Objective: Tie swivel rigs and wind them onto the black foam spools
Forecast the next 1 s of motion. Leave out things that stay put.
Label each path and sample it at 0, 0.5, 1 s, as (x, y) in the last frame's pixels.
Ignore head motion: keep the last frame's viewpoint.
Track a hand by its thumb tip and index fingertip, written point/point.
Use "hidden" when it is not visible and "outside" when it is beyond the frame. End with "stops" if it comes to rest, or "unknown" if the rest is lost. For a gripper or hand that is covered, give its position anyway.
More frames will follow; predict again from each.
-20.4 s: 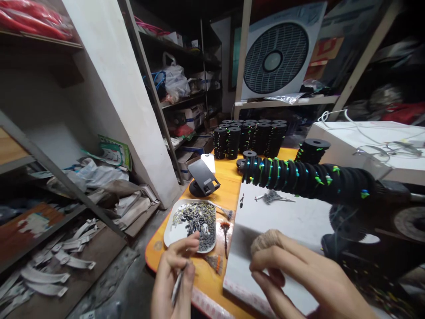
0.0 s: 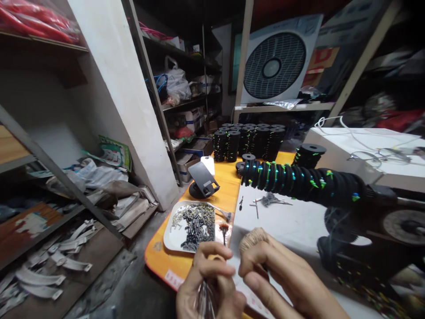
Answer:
right hand: (246, 273)/(243, 276) (251, 220)/(242, 219) (264, 207)/(254, 214)

